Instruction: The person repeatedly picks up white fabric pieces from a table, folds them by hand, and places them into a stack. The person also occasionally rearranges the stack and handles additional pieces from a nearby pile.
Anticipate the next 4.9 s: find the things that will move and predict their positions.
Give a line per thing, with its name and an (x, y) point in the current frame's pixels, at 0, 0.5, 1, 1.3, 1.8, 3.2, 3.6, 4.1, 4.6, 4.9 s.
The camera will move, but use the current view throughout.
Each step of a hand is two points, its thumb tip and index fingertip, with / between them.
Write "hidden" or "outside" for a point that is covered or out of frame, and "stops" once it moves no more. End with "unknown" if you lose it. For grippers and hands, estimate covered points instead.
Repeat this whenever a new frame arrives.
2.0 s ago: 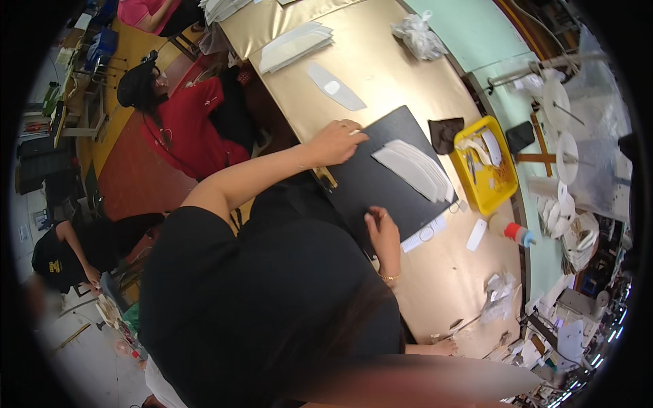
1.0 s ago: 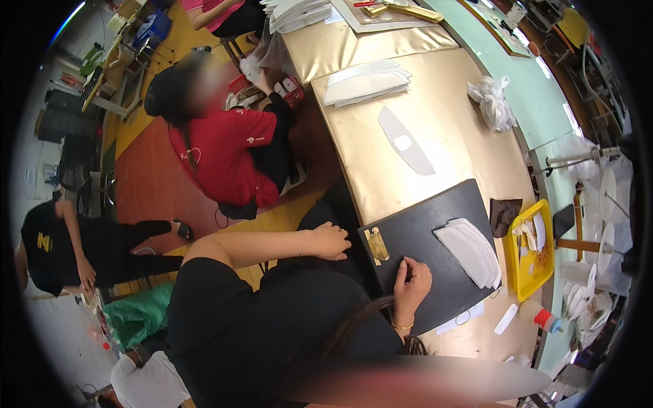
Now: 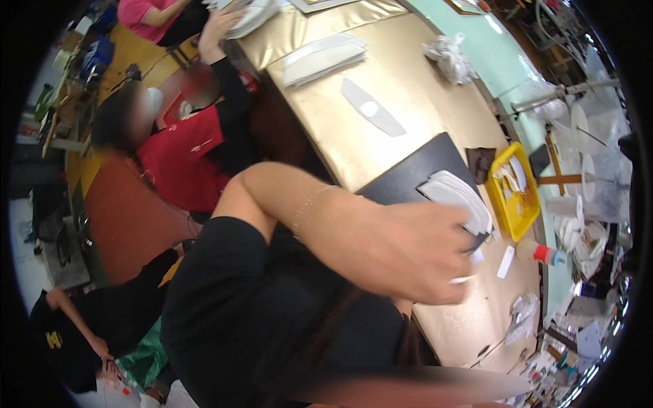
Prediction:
white fabric piece: (445, 196) (445, 196) (445, 196) (445, 196) (447, 203) (467, 224) (464, 220) (462, 217) (424, 204) (411, 216)
right hand: (406, 220)/(406, 219) (401, 221)/(403, 220) (401, 221)/(403, 221) (399, 220)/(402, 220) (405, 222)/(408, 219) (459, 242)/(472, 238) (462, 244)/(470, 239) (460, 236)/(467, 233) (393, 229)/(411, 225) (369, 259)/(393, 249)

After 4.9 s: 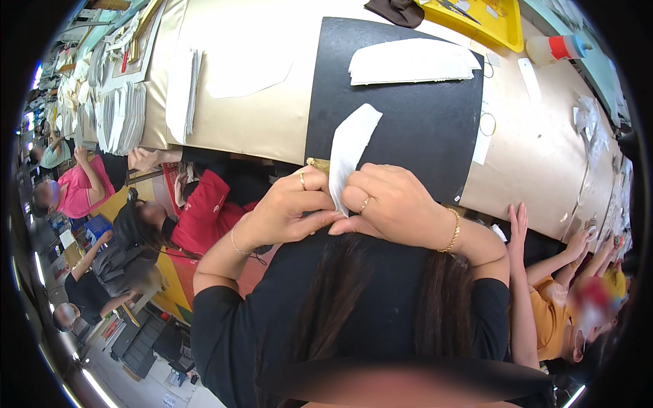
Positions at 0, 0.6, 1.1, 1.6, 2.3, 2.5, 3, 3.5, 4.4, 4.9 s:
white fabric piece: (349, 151) (368, 177) (347, 174) (337, 140) (360, 129) (363, 139) (397, 198) (399, 201) (395, 176) (395, 176)
pale backing sheet: hidden hidden (393, 166) (347, 201) (374, 203) (395, 204) (478, 139) (586, 163) (467, 124) (489, 128)
left hand: (336, 219)/(333, 212) (350, 240)/(340, 231) (324, 205)/(311, 204) (336, 188)/(353, 137) (370, 184)/(375, 166) (377, 194)/(383, 181) (372, 239)/(377, 225) (379, 227)/(377, 220) (362, 78)/(347, 86) (366, 99)/(372, 108)
right hand: (339, 232)/(355, 204) (358, 242)/(376, 232) (428, 166)/(430, 180) (355, 218)/(382, 210) (373, 181)/(364, 162) (380, 183)/(375, 164) (518, 130)/(504, 123) (607, 195)/(601, 173) (413, 135)/(430, 100) (387, 120)/(390, 95)

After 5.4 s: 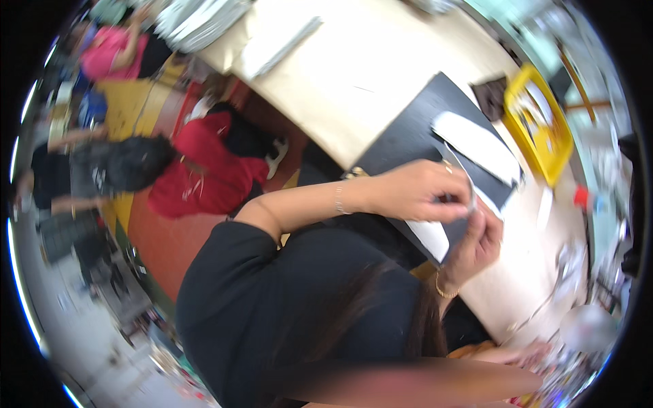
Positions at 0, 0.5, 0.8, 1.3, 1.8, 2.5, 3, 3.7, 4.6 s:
white fabric piece: (459, 169) (450, 185) (443, 175) (472, 186) (456, 205) (467, 234) (452, 251) (444, 227) (444, 227)
pale backing sheet: hidden hidden hidden hidden (507, 200) (553, 248) (542, 268) (490, 204) (518, 229)
left hand: (458, 214)/(456, 207) (465, 200)/(442, 181) (456, 185)/(435, 174) (458, 200)/(445, 188) (441, 214)/(433, 203) (383, 217)/(370, 210) (407, 231)/(403, 220) (413, 174)/(413, 157) (447, 145)/(448, 133)
right hand: (475, 210)/(474, 205) (484, 197)/(481, 189) (471, 193)/(478, 172) (498, 176)/(481, 171) (494, 192)/(464, 186) (574, 282)/(567, 266) (530, 245)/(554, 244) (443, 194)/(471, 170) (459, 167)/(464, 152)

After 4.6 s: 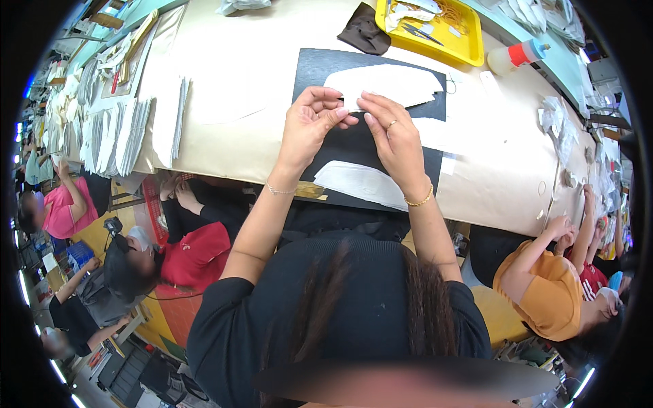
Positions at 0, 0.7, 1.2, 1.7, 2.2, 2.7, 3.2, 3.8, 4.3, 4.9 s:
white fabric piece: (380, 90) (366, 127) (384, 131) (357, 138) (354, 131) (364, 168) (344, 206) (360, 192) stops
white fabric piece: hidden (382, 84) (382, 84) (382, 84) (382, 84) (382, 84) (382, 84) (382, 84) (363, 88) (357, 104)
pale backing sheet: hidden hidden (441, 113) (368, 153) (353, 180) (470, 116) (541, 174) (409, 135) (414, 142) (412, 143)
left hand: (343, 108)/(338, 96) (371, 156)/(345, 143) (349, 152)/(333, 121) (356, 153)/(361, 138) (347, 155)/(355, 134) (349, 193)/(354, 183) (327, 224)/(342, 204) (328, 148)/(317, 128) (342, 100)/(330, 78) (336, 119)/(341, 123)
right hand: (366, 118)/(361, 102) (379, 143)/(385, 136) (481, 107)/(462, 106) (367, 146)/(375, 142) (345, 168)/(353, 137) (505, 109)/(490, 108) (564, 165)/(572, 149) (383, 146)/(397, 111) (386, 134)/(390, 113) (347, 135)/(346, 111)

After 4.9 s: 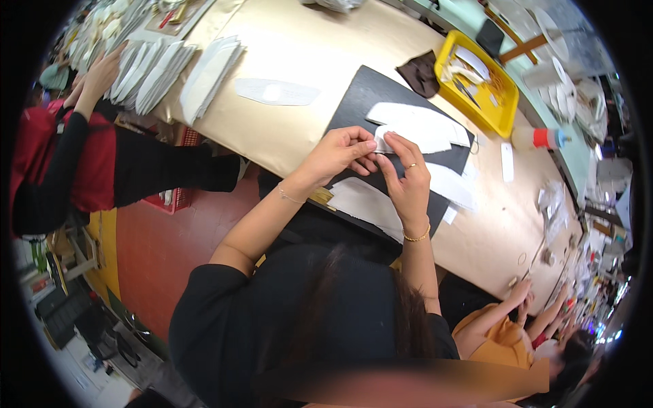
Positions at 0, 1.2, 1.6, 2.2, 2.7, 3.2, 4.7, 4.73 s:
white fabric piece: (410, 136) (383, 171) (386, 181) (388, 226) (379, 209) stops
white fabric piece: hidden (427, 119) (427, 119) (427, 119) (427, 119) (403, 116) (410, 167) (409, 170)
pale backing sheet: hidden hidden (402, 192) (532, 231) (447, 183) (437, 187) (449, 186) (449, 186)
left hand: (373, 141)/(375, 146) (384, 156)/(387, 164) (396, 184)/(382, 189) (366, 229)/(353, 221) (378, 171)/(391, 152) (401, 132)/(410, 101) (363, 166)/(360, 167) (358, 164)/(354, 167)
right hand: (379, 158)/(387, 137) (425, 179)/(423, 173) (377, 208)/(397, 144) (513, 236)/(534, 201) (421, 190)/(451, 165) (411, 198)/(440, 168) (469, 162)/(464, 161) (490, 165)/(484, 164)

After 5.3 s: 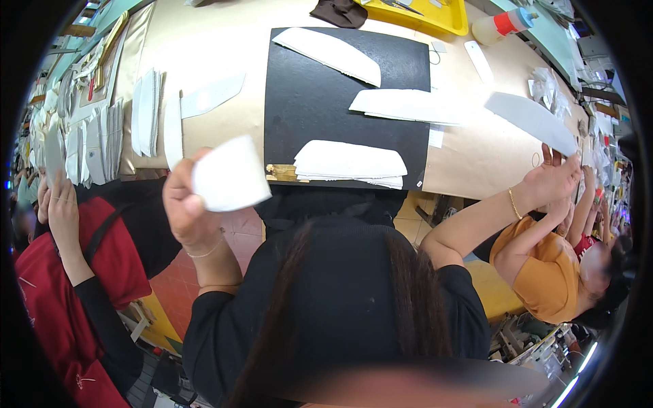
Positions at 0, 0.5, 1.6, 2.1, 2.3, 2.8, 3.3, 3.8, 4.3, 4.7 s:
white fabric piece: (231, 175) (351, 164) (343, 165) stops
white fabric piece: (329, 54) (329, 54) (261, 62) (258, 109) (262, 114) (326, 105) (306, 100) (351, 115) (384, 114) (408, 154)
pale backing sheet: (531, 121) (435, 114) (387, 78) (392, 60) stops
pale backing sheet: hidden hidden hidden hidden hidden (381, 69) (377, 71) (374, 73) (371, 76) (479, 90)
left hand: (197, 200)/(202, 187) (307, 171)/(291, 175) (227, 94)/(234, 96) (248, 105)/(259, 107) (273, 119)/(279, 120) (300, 138)/(303, 138) (293, 116)/(310, 122) (305, 97)/(315, 88) (337, 97)/(340, 93) (326, 146)/(326, 143)
right hand: (576, 155)/(575, 150) (427, 102)/(433, 104) (370, 92)/(372, 62) (272, 119)/(271, 91) (286, 101)/(288, 91) (409, 42)/(398, 53) (318, 122)/(320, 119) (311, 116)/(316, 86) (359, 83)/(355, 78) (519, 83)/(502, 69)

